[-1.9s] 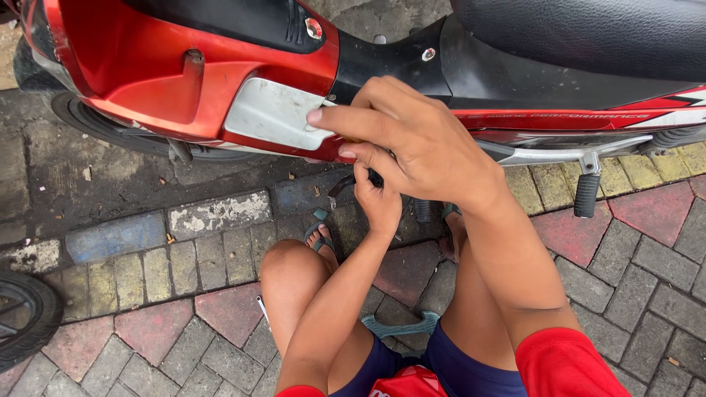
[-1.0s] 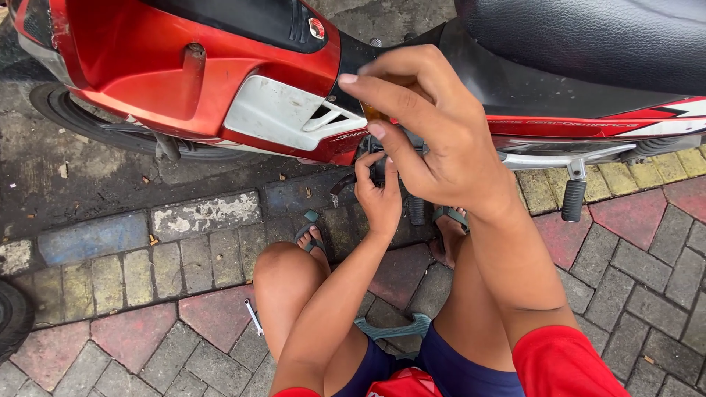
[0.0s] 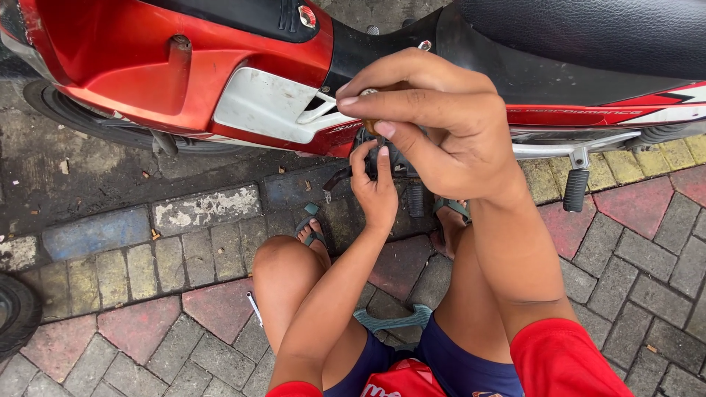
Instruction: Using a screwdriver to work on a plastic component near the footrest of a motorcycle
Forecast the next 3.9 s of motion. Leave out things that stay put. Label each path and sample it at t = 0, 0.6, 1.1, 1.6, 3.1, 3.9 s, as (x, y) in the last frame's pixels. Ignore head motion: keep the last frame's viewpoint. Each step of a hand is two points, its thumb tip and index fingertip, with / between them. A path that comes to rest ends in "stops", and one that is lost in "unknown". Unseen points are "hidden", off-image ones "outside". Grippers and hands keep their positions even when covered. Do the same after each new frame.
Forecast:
amber-handled screwdriver: (374, 126) (378, 115) (365, 127) (362, 131) (367, 118) (360, 124)
right hand: (376, 113)/(349, 107) (382, 110)/(348, 77) (356, 137)/(334, 103) (352, 138)/(337, 117) (373, 116)/(335, 94) (373, 123)/(342, 108)

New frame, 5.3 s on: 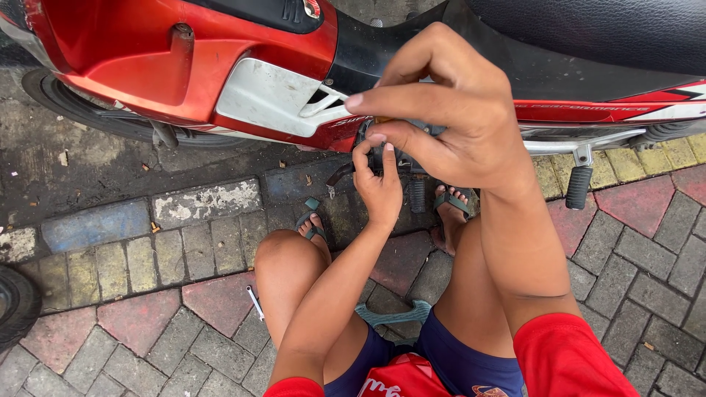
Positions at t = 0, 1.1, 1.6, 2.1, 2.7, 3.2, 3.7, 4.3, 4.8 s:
right hand: (373, 123)/(353, 102) (381, 117)/(371, 90) (360, 137)/(350, 109) (367, 138)/(363, 112) (366, 145)/(367, 111) (383, 126)/(362, 122) (367, 143)/(361, 106) (367, 143)/(368, 111) (378, 131)/(367, 96)

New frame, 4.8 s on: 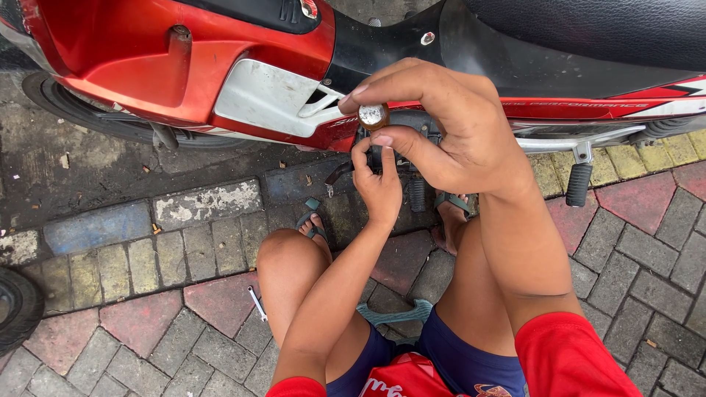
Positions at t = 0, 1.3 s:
right hand: (373, 129)/(361, 95) (361, 136)/(345, 109)

